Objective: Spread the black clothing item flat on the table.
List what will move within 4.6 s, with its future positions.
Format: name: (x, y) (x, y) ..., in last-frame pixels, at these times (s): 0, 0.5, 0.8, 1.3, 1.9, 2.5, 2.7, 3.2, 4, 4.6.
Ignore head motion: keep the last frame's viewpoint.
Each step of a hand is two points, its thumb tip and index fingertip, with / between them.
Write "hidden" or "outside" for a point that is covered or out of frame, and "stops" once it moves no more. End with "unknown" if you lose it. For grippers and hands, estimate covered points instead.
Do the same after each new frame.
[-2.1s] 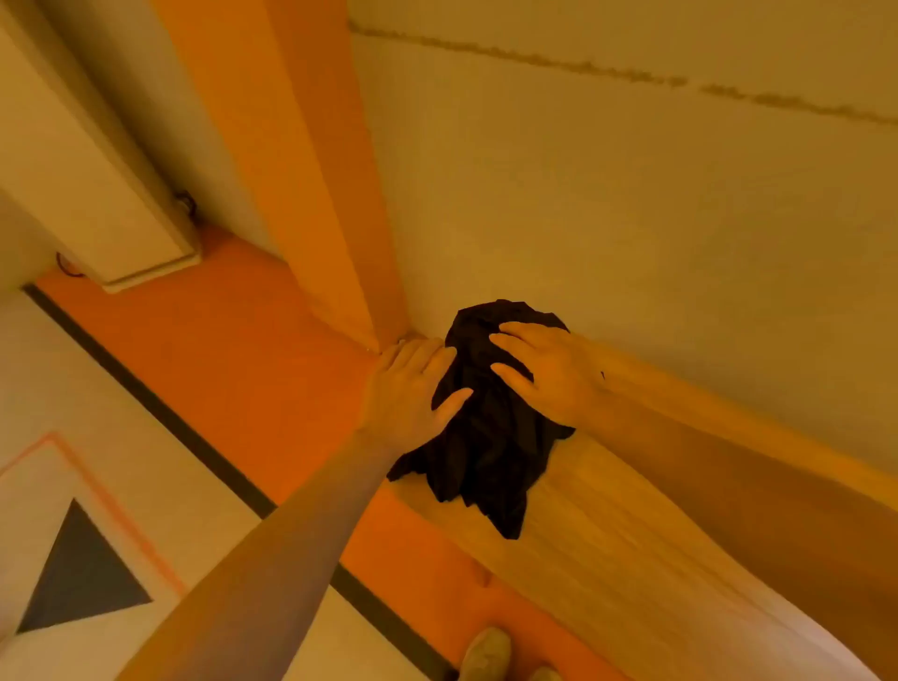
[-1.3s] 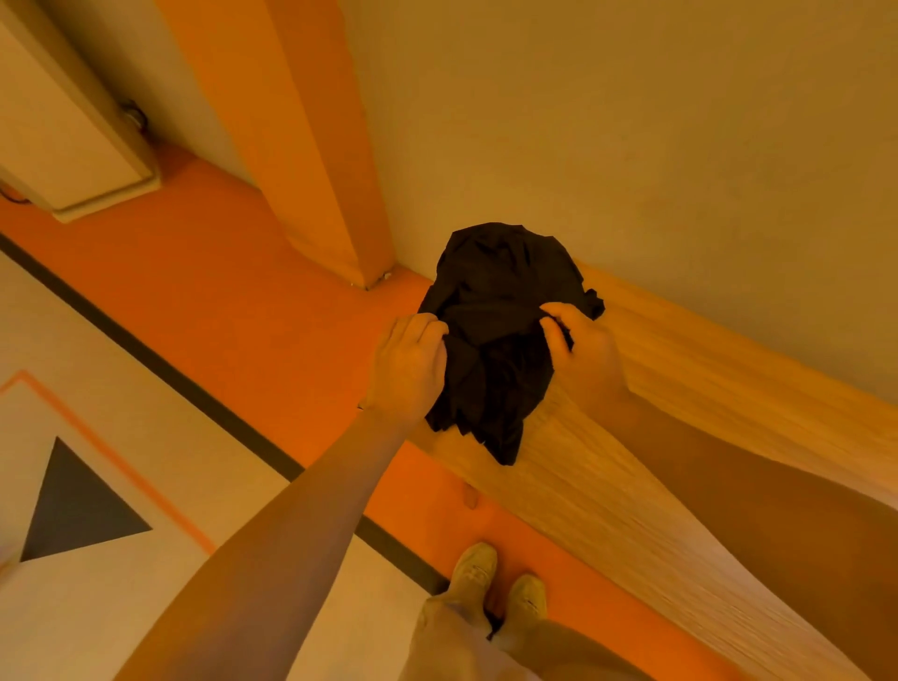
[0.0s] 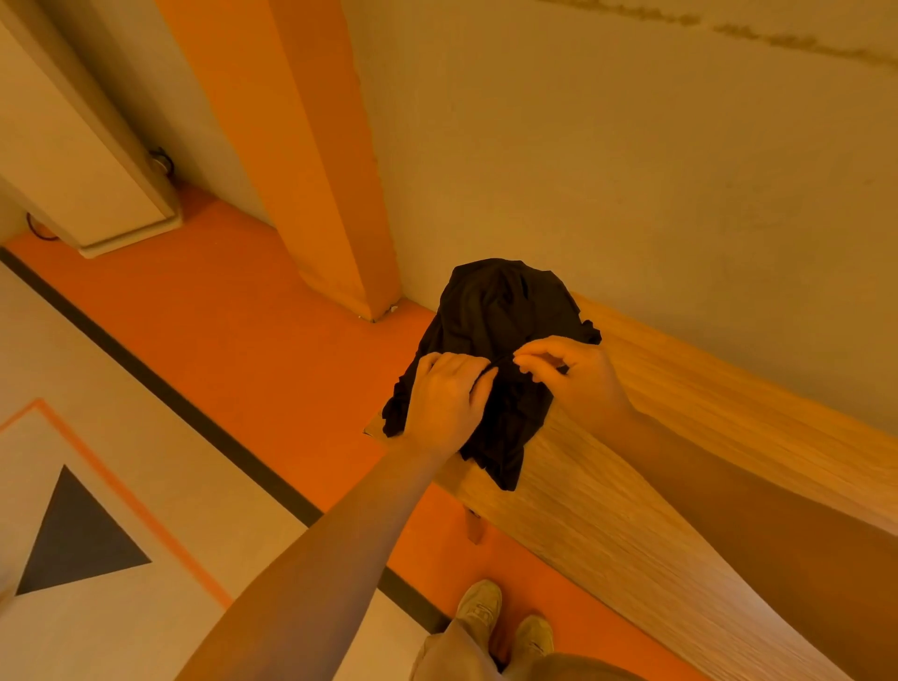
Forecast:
black sleeveless top: (502, 344) (496, 340) (491, 341) (491, 339) (488, 335) (490, 338) (490, 333) (484, 344) (476, 346) (501, 328)
left hand: (492, 369)/(489, 367) (496, 353)/(490, 362) (486, 367)/(483, 363) (454, 361)/(459, 351) (477, 352)/(476, 348) (448, 361)/(451, 353) (475, 361)/(479, 355) (442, 368)/(444, 366) (431, 380)/(429, 369) (471, 341)/(475, 333)
right hand: (521, 358)/(512, 349) (506, 369)/(500, 345) (513, 355)/(505, 340) (529, 356)/(519, 348) (501, 357)/(495, 342) (533, 357)/(528, 351) (494, 380)/(489, 375) (524, 363)/(517, 353) (517, 369)/(513, 361) (527, 357)/(519, 347)

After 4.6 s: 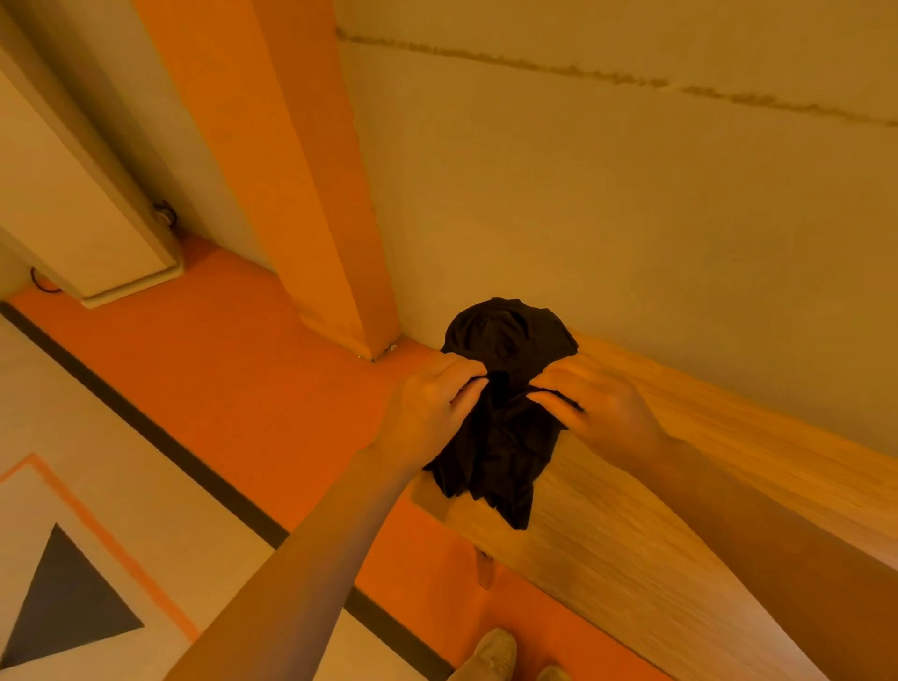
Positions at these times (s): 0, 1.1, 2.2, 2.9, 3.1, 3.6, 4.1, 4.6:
black sleeveless top: (508, 368) (868, 256) outside (828, 540) (802, 556) (777, 567) (790, 600) (802, 612)
left hand: (480, 381)/(483, 373) outside (797, 120)/(805, 118) (601, 502)/(610, 498) (576, 556)/(587, 551) (537, 608)/(552, 599) (536, 651)/(551, 637) (537, 659)/(550, 643)
right hand: (534, 395)/(526, 385) outside outside outside outside outside outside outside

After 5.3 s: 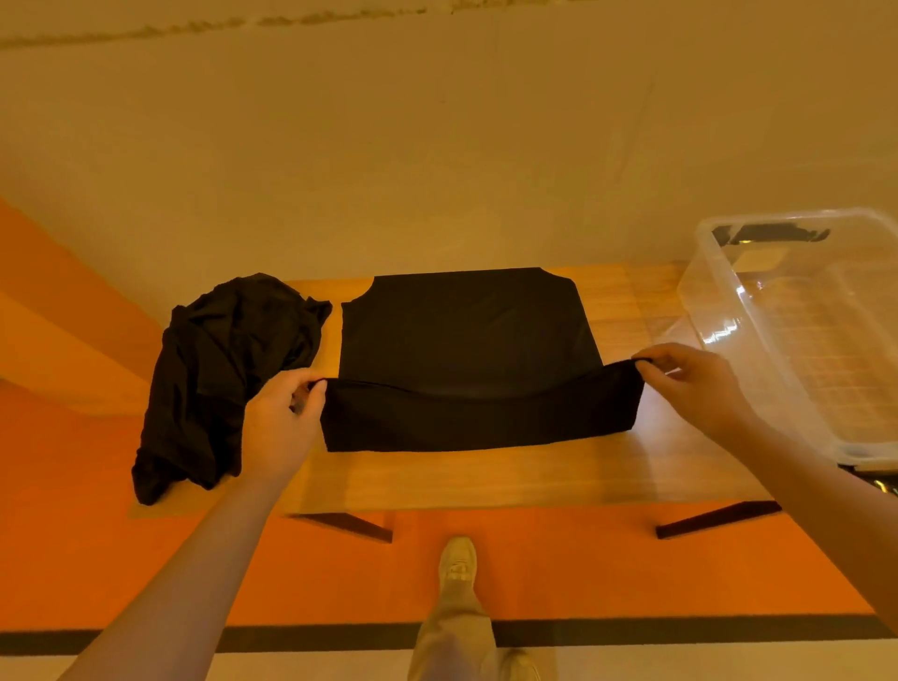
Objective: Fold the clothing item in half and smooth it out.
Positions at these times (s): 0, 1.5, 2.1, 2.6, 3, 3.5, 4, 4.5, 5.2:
black sleeveless top: (473, 362) (474, 386) (477, 394) (482, 388) (483, 386) (484, 380) (481, 394) (492, 410) (490, 408)
left hand: (320, 385)/(322, 373) (419, 445)/(403, 405) (417, 398)/(397, 364) (444, 317)/(425, 288) (448, 329)/(431, 295) (438, 297)/(421, 272) (435, 389)/(427, 352) (381, 399)/(373, 383) (365, 391)/(360, 391)
right hand: (642, 367)/(633, 357) (547, 423)/(556, 389) (554, 388)/(565, 356) (518, 293)/(529, 271) (537, 310)/(551, 291) (525, 284)/(536, 262) (531, 385)/(530, 355) (611, 387)/(609, 369) (627, 394)/(635, 391)

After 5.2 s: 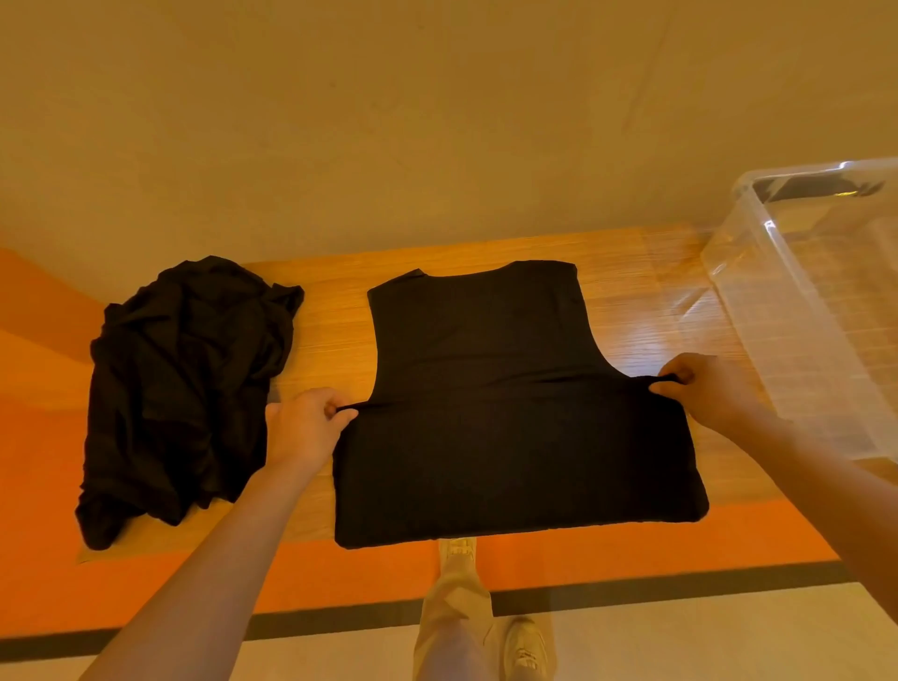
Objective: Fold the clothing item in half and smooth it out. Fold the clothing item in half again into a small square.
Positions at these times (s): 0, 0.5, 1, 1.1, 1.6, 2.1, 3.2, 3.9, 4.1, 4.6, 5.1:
black sleeveless top: (498, 410) (505, 418) (507, 407) (501, 386) (491, 372) (488, 368) (496, 383) (498, 406) (500, 410) (510, 422) (519, 440)
left hand: (351, 399)/(345, 397) (342, 406)/(335, 401) (300, 306)/(298, 295) (308, 274)/(303, 271) (348, 263)/(340, 261) (447, 305)/(429, 267) (441, 430)/(417, 386) (382, 555)/(377, 500) (318, 570)/(353, 505) (324, 567)/(341, 526) (319, 550)/(324, 521)
right hand: (652, 386)/(660, 381) (681, 379)/(681, 377) (719, 279)/(710, 275) (689, 243)/(682, 242) (606, 248)/(617, 241) (526, 283)/(536, 251) (558, 413)/(564, 369) (651, 512)/(646, 455) (714, 526)/(664, 467) (706, 525)/(682, 494) (730, 531)/(715, 505)

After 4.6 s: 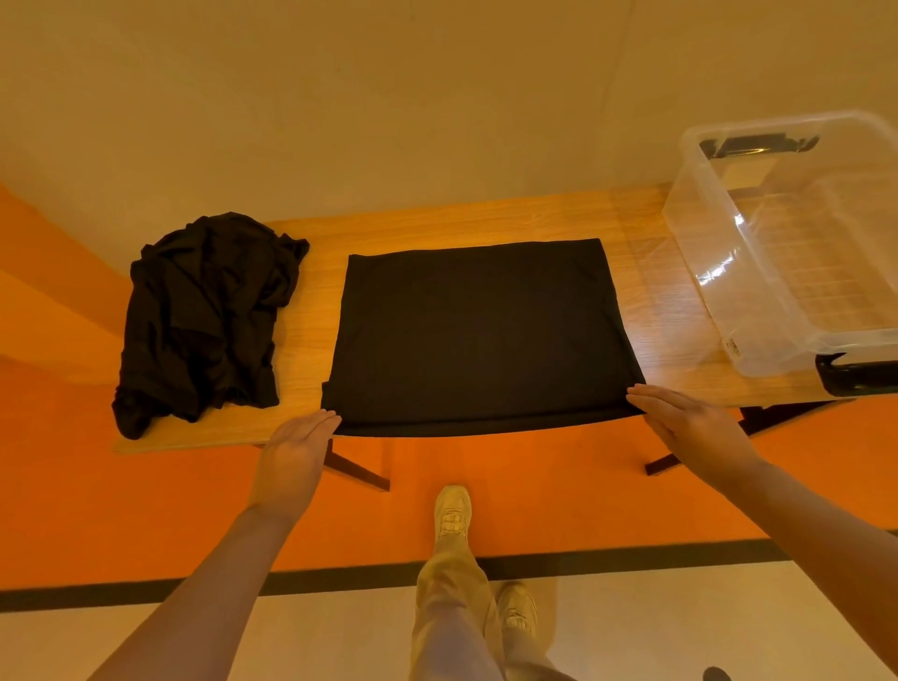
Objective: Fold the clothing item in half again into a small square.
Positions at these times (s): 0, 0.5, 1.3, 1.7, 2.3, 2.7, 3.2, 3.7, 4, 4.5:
black sleeveless top: (480, 337) (482, 340) (472, 279) (463, 262) (448, 244) (444, 238) (448, 249) (460, 267) (466, 269) (468, 190)
left hand: (317, 461)/(332, 425) (311, 430)/(316, 407) (330, 229)/(329, 228) (376, 216)/(375, 220) (439, 259)/(445, 249) (437, 250)/(447, 243) (428, 244)/(443, 255) (462, 243)/(451, 241) (463, 230)/(467, 235) (427, 119)/(438, 125)
right hand: (653, 427)/(631, 399) (665, 417)/(654, 400) (618, 221)/(617, 224) (555, 210)/(558, 216) (449, 252)/(443, 242) (444, 258)/(436, 247) (452, 268)/(450, 259) (449, 269)/(446, 255) (463, 268)/(462, 253) (549, 187)/(550, 172)

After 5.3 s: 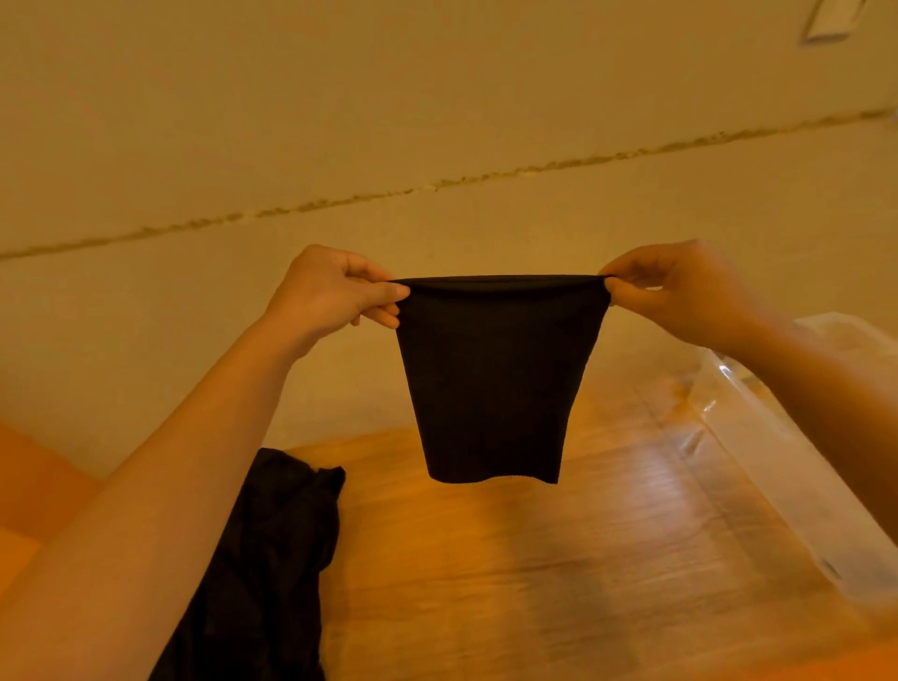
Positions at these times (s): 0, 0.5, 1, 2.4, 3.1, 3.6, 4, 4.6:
black sleeveless top: (495, 376) (477, 332) (496, 456) (543, 579) (545, 581) (546, 580) (535, 552) (530, 526)
left hand: (406, 293)/(396, 291) (393, 259)/(386, 260) (440, 508)/(441, 496) (547, 616)/(516, 562) (560, 639)/(514, 579) (508, 497)/(481, 461) (504, 476)/(475, 440) (531, 625)/(519, 569)
right hand: (609, 282)/(599, 279) (570, 239)/(562, 240) (595, 469)/(581, 454) (575, 611)/(566, 556) (586, 628)/(589, 563) (532, 487)/(544, 447) (525, 466)/(543, 427) (580, 590)/(559, 544)

